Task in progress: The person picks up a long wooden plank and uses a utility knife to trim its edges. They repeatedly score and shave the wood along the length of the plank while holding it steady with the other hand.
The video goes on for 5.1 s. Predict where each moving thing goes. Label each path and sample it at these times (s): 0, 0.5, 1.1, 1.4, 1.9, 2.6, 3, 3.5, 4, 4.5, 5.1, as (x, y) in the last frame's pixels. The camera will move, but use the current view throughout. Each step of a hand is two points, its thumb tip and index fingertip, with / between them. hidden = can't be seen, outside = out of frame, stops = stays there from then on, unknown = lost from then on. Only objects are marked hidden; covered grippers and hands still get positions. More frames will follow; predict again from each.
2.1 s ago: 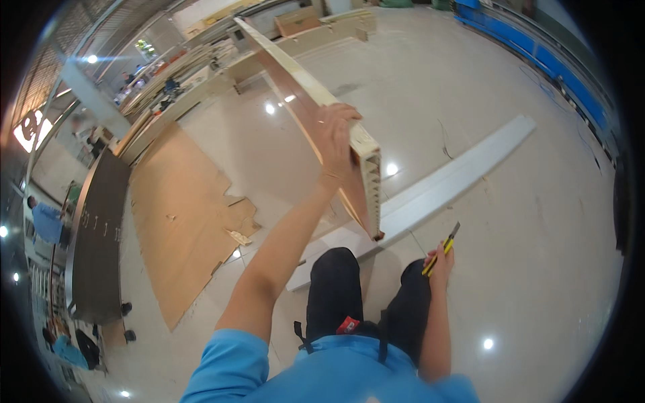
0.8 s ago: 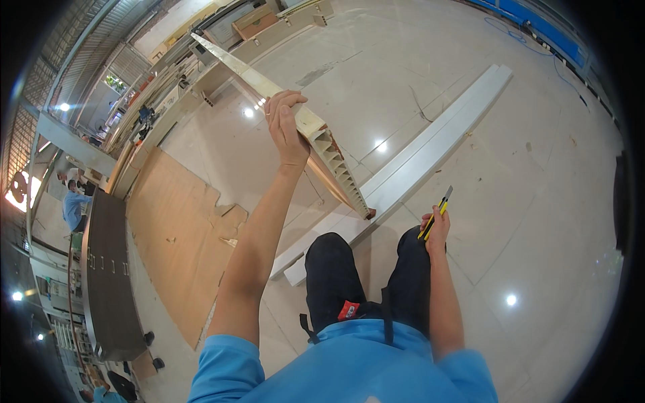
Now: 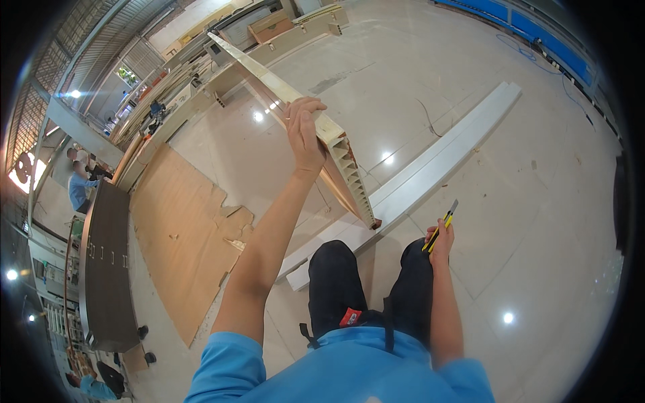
long wooden plank with brown face: (280, 93) (278, 95) (278, 94) (280, 94) (282, 92) (281, 91) (276, 108) (273, 108) (270, 83) stops
yellow and black utility knife: (441, 228) (442, 227) (442, 228) (443, 228) (440, 228) (410, 189) (404, 163) (409, 151) (389, 149) (382, 142) (375, 137)
left hand: (305, 112)/(323, 110) (305, 112)/(323, 110) (304, 112)/(324, 110) (304, 112)/(324, 110) (304, 113)/(323, 109) (303, 112)/(323, 109) (312, 114)/(328, 107) (310, 112)/(331, 110) (292, 92)/(308, 100) stops
right hand: (441, 218)/(438, 222) (441, 218)/(438, 221) (443, 218)/(438, 220) (442, 218)/(438, 220) (442, 219)/(437, 220) (406, 192)/(404, 184) (393, 169)/(402, 154) (397, 158)/(408, 146) (374, 158)/(391, 145) (369, 153)/(383, 135) (364, 149)/(376, 131)

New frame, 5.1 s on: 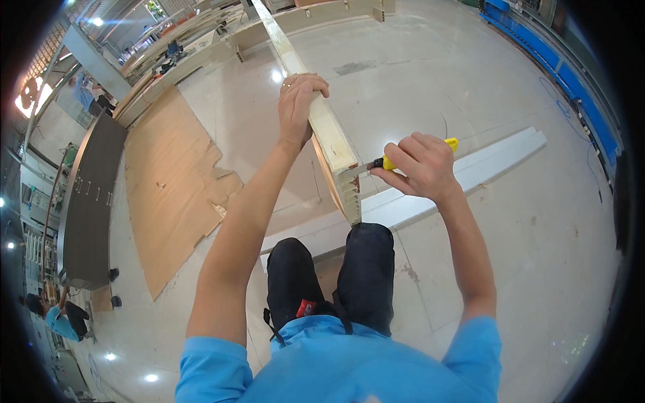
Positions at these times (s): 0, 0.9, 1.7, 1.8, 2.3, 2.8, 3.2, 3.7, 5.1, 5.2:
long wooden plank with brown face: (294, 66) (295, 65) (298, 64) (297, 64) (297, 64) (300, 64) (301, 62) (304, 62) stops
yellow and black utility knife: (389, 162) (391, 172) (385, 161) (385, 160) (393, 153) (388, 163) (387, 160) (403, 148) (431, 49) (423, 85)
left hand: (309, 84)/(324, 96) (311, 84)/(323, 95) (308, 83)/(324, 94) (308, 83)/(325, 94) (313, 84)/(327, 94) (314, 83)/(329, 95) (315, 81)/(330, 94) (322, 84)/(331, 94) stops
right hand: (373, 171)/(393, 156) (372, 180)/(393, 168) (370, 168)/(393, 157) (370, 167)/(394, 158) (370, 162)/(392, 144) (370, 172)/(393, 157) (370, 167)/(394, 155) (380, 155)/(402, 140) (403, 55)/(421, 52) (393, 88)/(407, 83)

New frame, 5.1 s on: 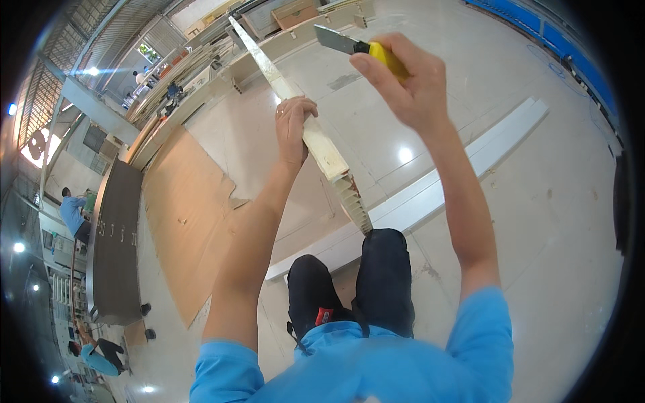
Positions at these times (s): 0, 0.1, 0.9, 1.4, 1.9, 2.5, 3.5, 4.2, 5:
long wooden plank with brown face: (285, 90) (286, 90) (280, 93) (278, 94) (281, 93) (282, 92) (274, 101) (276, 116) (282, 121)
yellow and black utility knife: (379, 54) (383, 90) (361, 201) (362, 198) (362, 202) (366, 194) (365, 198) (372, 181) (402, 184)
left hand: (300, 105)/(314, 112) (300, 106)/(314, 112) (304, 106)/(318, 113) (303, 105)/(318, 111) (304, 104)/(319, 112) (305, 102)/(320, 109) (308, 104)/(320, 109) (316, 101)/(327, 105) (320, 100)/(333, 103)
right hand: (352, 69)/(373, 59) (354, 101)/(371, 92) (353, 175)/(357, 167) (355, 176)/(357, 170) (359, 177)/(359, 170) (356, 175)/(361, 170) (364, 171)/(363, 165) (363, 170)/(368, 165) (378, 178)/(391, 168)

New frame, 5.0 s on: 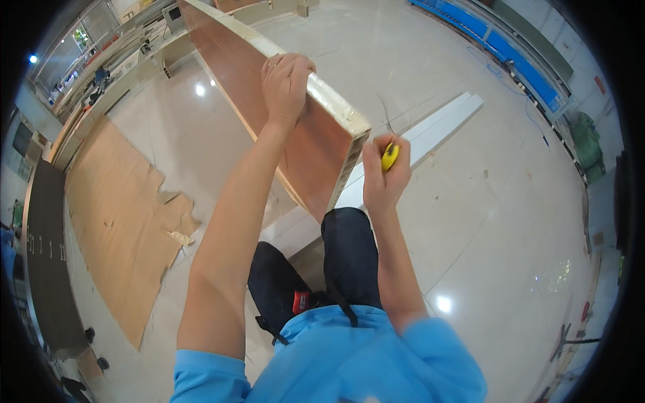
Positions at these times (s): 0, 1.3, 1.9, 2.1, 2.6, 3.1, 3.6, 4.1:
long wooden plank with brown face: (252, 86) (254, 65) (255, 65) (254, 65) (252, 65) (250, 67) (254, 55) (259, 46)
yellow and black utility knife: (389, 155) (349, 156) (353, 155) (354, 155) (355, 153) (357, 174) (392, 162) (359, 184)
left hand: (303, 65)/(312, 72) (300, 62)/(308, 74) (299, 62)/(307, 74) (300, 63)/(306, 74) (298, 65)/(304, 73) (295, 65)/(302, 73) (293, 68)/(297, 72) (290, 66)/(296, 75)
right hand: (365, 148)/(377, 139) (340, 156)/(355, 129) (341, 149)/(360, 128) (340, 149)/(359, 128) (344, 144)/(357, 128) (378, 145)/(361, 121) (405, 121)/(393, 115) (370, 150)/(356, 125)

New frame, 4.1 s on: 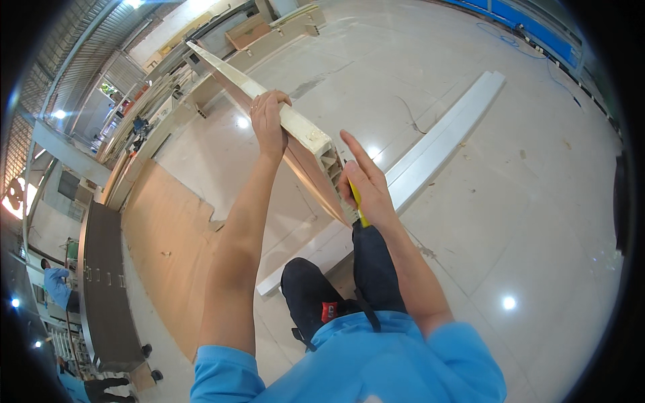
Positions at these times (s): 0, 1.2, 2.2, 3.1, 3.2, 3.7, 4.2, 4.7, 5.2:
yellow and black utility knife: (355, 191) (340, 174) (335, 175) (351, 201) (361, 183) (341, 175) stops
right hand: (355, 157)/(344, 136) (342, 163)/(336, 173) (335, 166)/(338, 173) (341, 168)/(332, 183) (358, 157)/(343, 159) (335, 173)/(342, 146) (324, 181)/(339, 145) stops

